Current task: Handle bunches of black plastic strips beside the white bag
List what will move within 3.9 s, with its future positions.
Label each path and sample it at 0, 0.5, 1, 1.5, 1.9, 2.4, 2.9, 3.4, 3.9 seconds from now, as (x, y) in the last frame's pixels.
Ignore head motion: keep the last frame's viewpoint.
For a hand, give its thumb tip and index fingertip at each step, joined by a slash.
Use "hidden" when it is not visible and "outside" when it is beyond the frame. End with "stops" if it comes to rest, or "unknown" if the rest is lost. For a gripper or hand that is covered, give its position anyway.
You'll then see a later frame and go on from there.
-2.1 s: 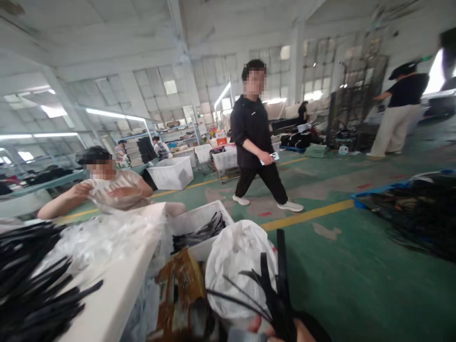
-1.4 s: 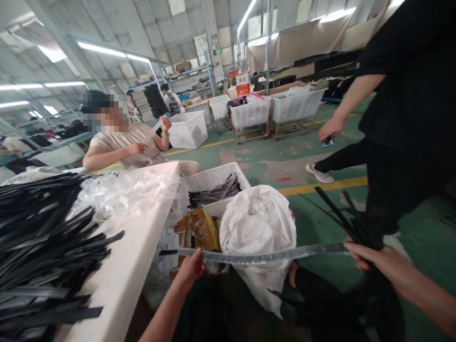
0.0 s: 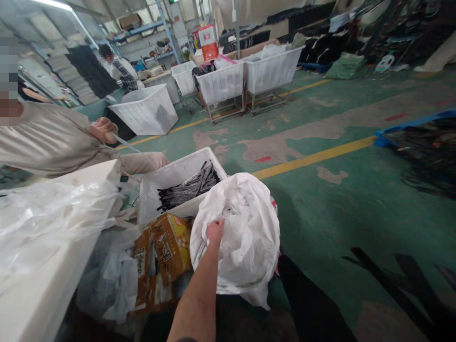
clear plastic sleeve: hidden (219, 217) (197, 269) outside outside outside outside outside outside
left hand: (224, 220)/(223, 226) (221, 222)/(220, 225) (201, 281)/(198, 282) outside unknown

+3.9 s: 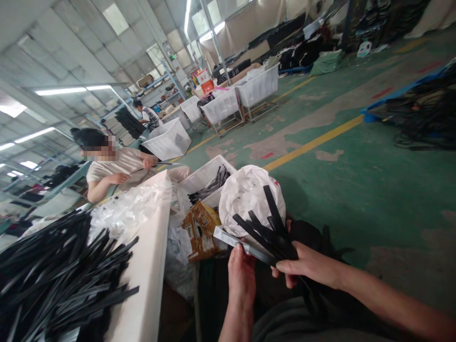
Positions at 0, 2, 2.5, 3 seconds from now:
bunch of black plastic strips: (281, 245) (287, 252) (285, 260) (288, 258)
clear plastic sleeve: (239, 243) (249, 254) (259, 268) (255, 266)
left hand: (239, 243)/(243, 243) (270, 262)/(271, 265) (274, 274)/(270, 278) (269, 271)/(267, 273)
right hand: (275, 267)/(275, 272) (285, 272)/(293, 279) (293, 286)/(299, 292) (294, 286)/(304, 291)

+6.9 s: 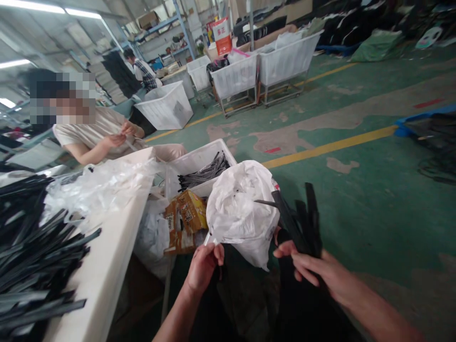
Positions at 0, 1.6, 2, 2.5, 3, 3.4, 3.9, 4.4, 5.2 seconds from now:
bunch of black plastic strips: (308, 241) (236, 260) (226, 249) (278, 278) (363, 326) (271, 323) (270, 313) (247, 293) (277, 340)
clear plastic sleeve: (210, 239) outside (225, 312) (182, 260) (177, 261) (179, 277) (178, 276) (203, 281) (206, 304)
left hand: (215, 243)/(217, 259) outside (226, 323)/(229, 306) (184, 260)/(187, 266) (177, 258)/(179, 261) (182, 272)/(186, 276) (185, 271)/(187, 276) (212, 284)/(219, 286) (217, 317)/(220, 309)
right hand: (293, 254)/(280, 253) (219, 289)/(230, 297) (216, 275)/(224, 284) unknown

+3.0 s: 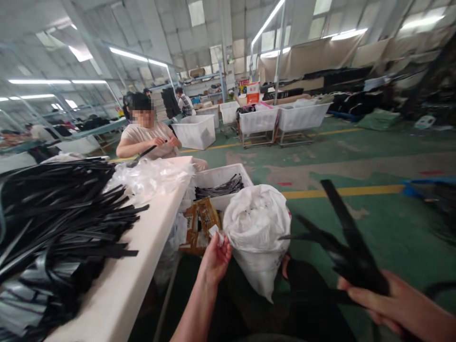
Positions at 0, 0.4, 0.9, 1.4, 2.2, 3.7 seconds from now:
bunch of black plastic strips: (358, 266) (299, 265) (296, 263) (277, 256) (300, 286) (299, 267)
clear plastic sleeve: (217, 235) (221, 243) (220, 242) (238, 250) (242, 264) (274, 276)
left hand: (216, 232)/(219, 234) (222, 241)/(227, 243) (225, 240)/(228, 243) (247, 251)/(250, 257) (254, 269)/(251, 272) (290, 285)/(287, 277)
right hand: (333, 289)/(337, 294) (281, 277)/(285, 285) (282, 272)/(282, 274) (268, 267)/(268, 268) (291, 301)/(299, 314) (281, 274)/(280, 281)

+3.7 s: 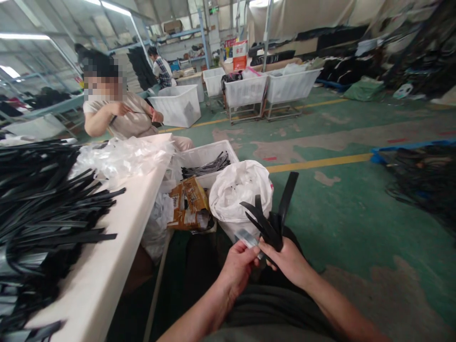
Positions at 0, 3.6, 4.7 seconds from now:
bunch of black plastic strips: (272, 232) (302, 229) (281, 186)
clear plastic sleeve: hidden (209, 214) (248, 229)
left hand: (262, 248)/(261, 241) (212, 211)/(203, 207) (241, 247)/(225, 233)
right hand: (255, 240)/(255, 245) (284, 230)/(281, 246) (260, 201)/(260, 207)

